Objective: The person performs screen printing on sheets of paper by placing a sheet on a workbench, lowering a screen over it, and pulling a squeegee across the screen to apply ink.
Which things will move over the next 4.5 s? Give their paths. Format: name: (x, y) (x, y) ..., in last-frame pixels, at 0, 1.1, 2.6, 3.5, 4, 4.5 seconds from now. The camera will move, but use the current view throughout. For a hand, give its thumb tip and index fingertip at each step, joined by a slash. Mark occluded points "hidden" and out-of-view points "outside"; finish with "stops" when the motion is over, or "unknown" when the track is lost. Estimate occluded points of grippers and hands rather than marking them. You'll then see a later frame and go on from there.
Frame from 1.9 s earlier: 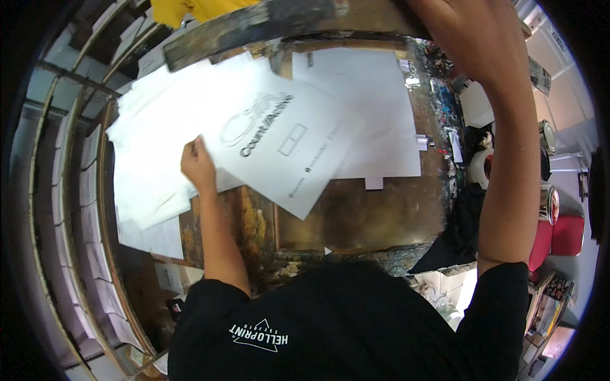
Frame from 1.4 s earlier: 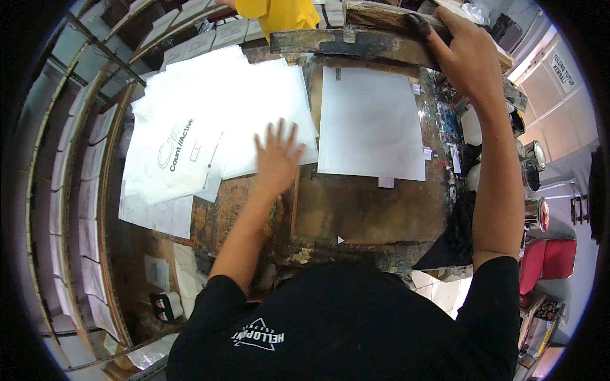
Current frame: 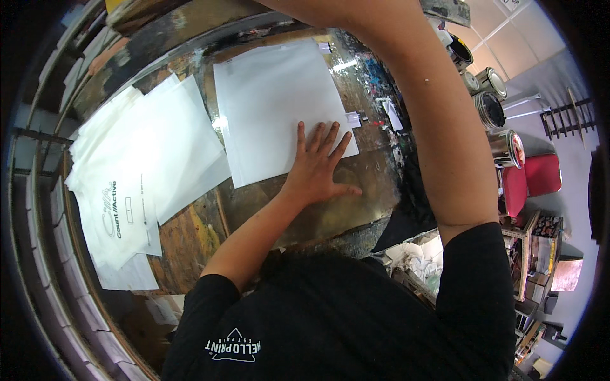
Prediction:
wooden screen printing frame: (195, 24) (278, 110) (231, 86) (191, 40) (200, 46) (204, 45)
wooden squeegee: hidden (265, 40) (238, 35) (239, 2) outside outside
white paper sheet: (281, 110) hidden (255, 137) (282, 107) (169, 166) (118, 205)
left hand: (357, 193)/(345, 131) (264, 219)/(214, 187) (176, 117)/(165, 107) (232, 75)/(229, 73) (125, 207)/(131, 209) (267, 200)/(235, 156)
right hand: outside (277, 48)/(266, 33) (234, 31)/outside outside outside outside

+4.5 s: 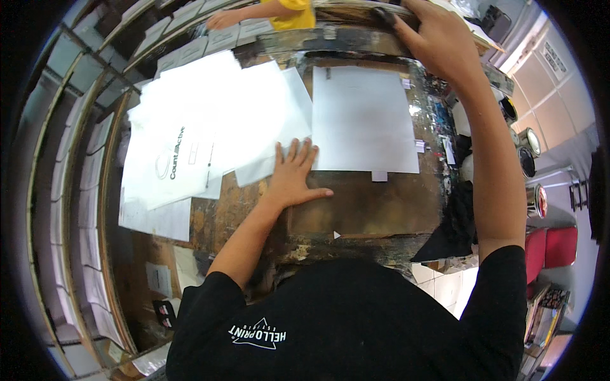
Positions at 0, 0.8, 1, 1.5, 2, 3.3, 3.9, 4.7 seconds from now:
wooden screen printing frame: (353, 43) (382, 33) (374, 32) (379, 60) (373, 64) (361, 132) (367, 129) (377, 30)
wooden squeegee: (391, 17) (392, 26) (392, 28) (392, 34) (395, 41) (368, 121) (374, 106) (397, 5)
white paper sheet: (272, 124) (368, 121) (367, 120) (370, 124) (368, 124) hidden hidden (365, 125)
left hand: (330, 193)/(312, 147) (407, 208)/(401, 163) (404, 208)/(403, 165) (334, 124)/(302, 101) (377, 204)/(363, 147) (319, 210)/(286, 169) (320, 198)/(285, 157) (325, 85)/(322, 75)
right hand: (386, 14)/(412, 24) outside/(418, 28) outside/(412, 25) (383, 39)/(408, 41) (382, 40)/(409, 45) (379, 122)/(372, 111) (384, 116)/(376, 93) outside/(421, 14)

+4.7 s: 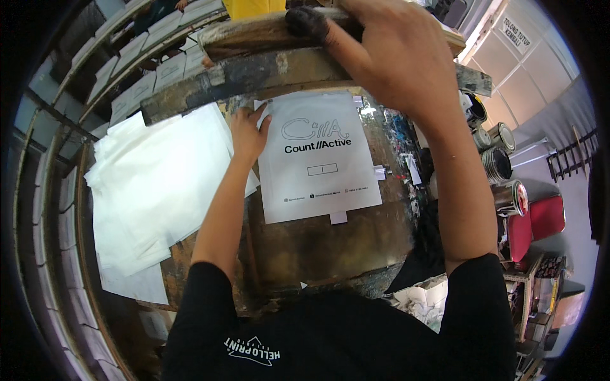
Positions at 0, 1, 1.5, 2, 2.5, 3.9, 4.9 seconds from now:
wooden screen printing frame: (300, 71) (276, 72) (283, 98) (290, 87) (310, 80) (313, 156) (313, 148)
wooden squeegee: (324, 29) (332, 33) (323, 58) (285, 49) (280, 56) (310, 88) (332, 190)
white paper sheet: (317, 157) (145, 203) (144, 234) (144, 234) hidden hidden hidden
white paper sheet: hidden (185, 182) (197, 179) (328, 165) (330, 160) hidden hidden
left hand: (269, 120)/(264, 109) (109, 220)/(105, 225) (218, 172)/(213, 177) (341, 233)/(336, 186) (366, 240)/(367, 191) (286, 257)/(244, 219) (285, 244)/(247, 214)
right hand: (310, 22)/(362, 33) (332, 36)/(354, 19) (329, 51)/(349, 26) (303, 35)/(357, 53) (313, 27)/(370, 65) (319, 95)/(311, 80) (342, 201)/(337, 185)

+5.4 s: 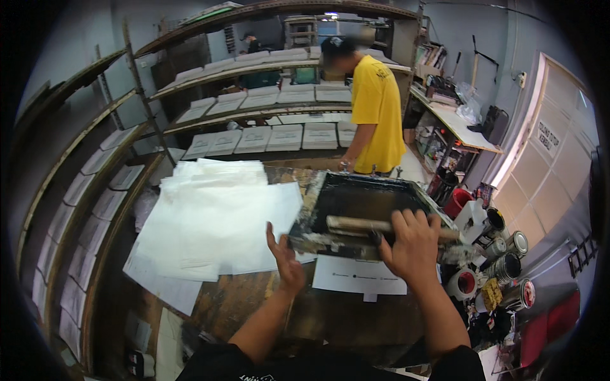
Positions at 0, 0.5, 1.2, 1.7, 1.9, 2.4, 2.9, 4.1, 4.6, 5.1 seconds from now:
wooden screen printing frame: (374, 208) (373, 193) (357, 203) (363, 195) (363, 206) (374, 191) (370, 201) (365, 247) (367, 245) (375, 197)
wooden squeegee: (389, 229) (394, 170) (392, 185) (393, 174) (388, 187) (366, 174) (379, 179) (371, 199) (374, 284) (394, 179)
white paper sheet: (360, 272) (364, 250) (272, 247) (240, 244) (240, 244) (240, 244) (240, 244) hidden hidden hidden
white paper sheet: hidden hidden hidden (282, 224) (324, 240) (363, 250) stops
left hand: (304, 250)/(273, 224) (329, 209)/(330, 199) (206, 240)/(206, 246) (319, 283)/(308, 250) (358, 305)/(354, 267) (390, 325)/(395, 286) (349, 258)/(319, 222) (314, 317)/(293, 278) (318, 300)/(293, 267) (324, 214)/(317, 203)
right hand: (381, 240)/(395, 223) (387, 170)/(406, 167) (393, 186)/(405, 171) (389, 179)/(401, 159) (383, 175)/(402, 168) (384, 162)/(408, 188) (377, 180)/(398, 183) (376, 207)/(373, 191) (376, 291)/(379, 274) (396, 172)/(408, 168)

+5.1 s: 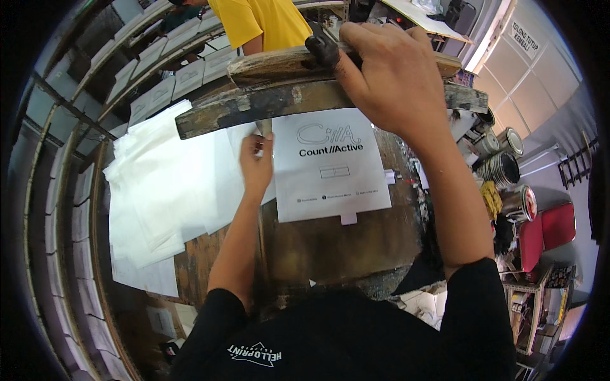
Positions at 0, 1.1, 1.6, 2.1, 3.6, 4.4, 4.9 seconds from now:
wooden screen printing frame: (310, 97) (299, 91) (309, 97) (318, 70) (327, 166) (331, 161) (313, 151)
wooden squeegee: (334, 65) (336, 52) (334, 63) (312, 41) (324, 108) (343, 202) (340, 123)
white paper sheet: (331, 162) (178, 197) (182, 209) (182, 209) hidden hidden hidden
white paper sheet: hidden (221, 177) (329, 165) (336, 157) hidden hidden (331, 187)
left hand: (265, 133)/(255, 122) (143, 203)/(133, 208) (351, 233)/(332, 185) (374, 242)/(361, 195) (294, 257)/(257, 220) (288, 245)/(253, 216) (225, 180)/(196, 155)
right hand: (332, 52)/(354, 45) (339, 51)/(348, 31) (328, 55)/(349, 39) (298, 19)/(367, 50) (331, 111)/(325, 98) (351, 208)/(346, 195) (329, 127)/(350, 105)

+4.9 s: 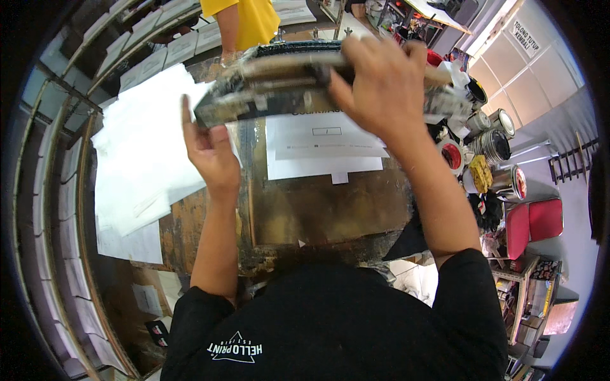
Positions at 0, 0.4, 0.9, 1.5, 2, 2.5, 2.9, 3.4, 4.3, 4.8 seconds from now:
wooden screen printing frame: (310, 97) (306, 28) (289, 39) (284, 50) (311, 43) (310, 29) (313, 38) (325, 104) (319, 122) (324, 116)
wooden squeegee: (338, 70) outside (327, 4) (332, 16) (303, 17) (281, 8) (323, 8) (337, 121) (317, 67) (342, 153)
white paper sheet: (327, 131) (321, 122) (241, 142) (145, 152) (145, 152) (145, 152) hidden hidden hidden hidden
white paper sheet: hidden hidden hidden (203, 134) (326, 119) (326, 119) (322, 122) hidden hidden hidden
left hand: (218, 125)/(190, 104) (277, 82)/(271, 75) (176, 151)/(177, 153) (244, 195)/(218, 155) (373, 200)/(361, 151) (378, 207)/(372, 159) (362, 196)/(348, 146) (273, 182)/(241, 152) (284, 219)/(245, 178) (280, 198)/(240, 165)
right hand: (327, 73)/(349, 55) outside/(354, 7) outside (328, 12)/outside outside/(356, 29) outside/(359, 22) outside/(348, 7) (346, 132)/(342, 105) (324, 77)/(317, 59) (348, 165)/(344, 141)

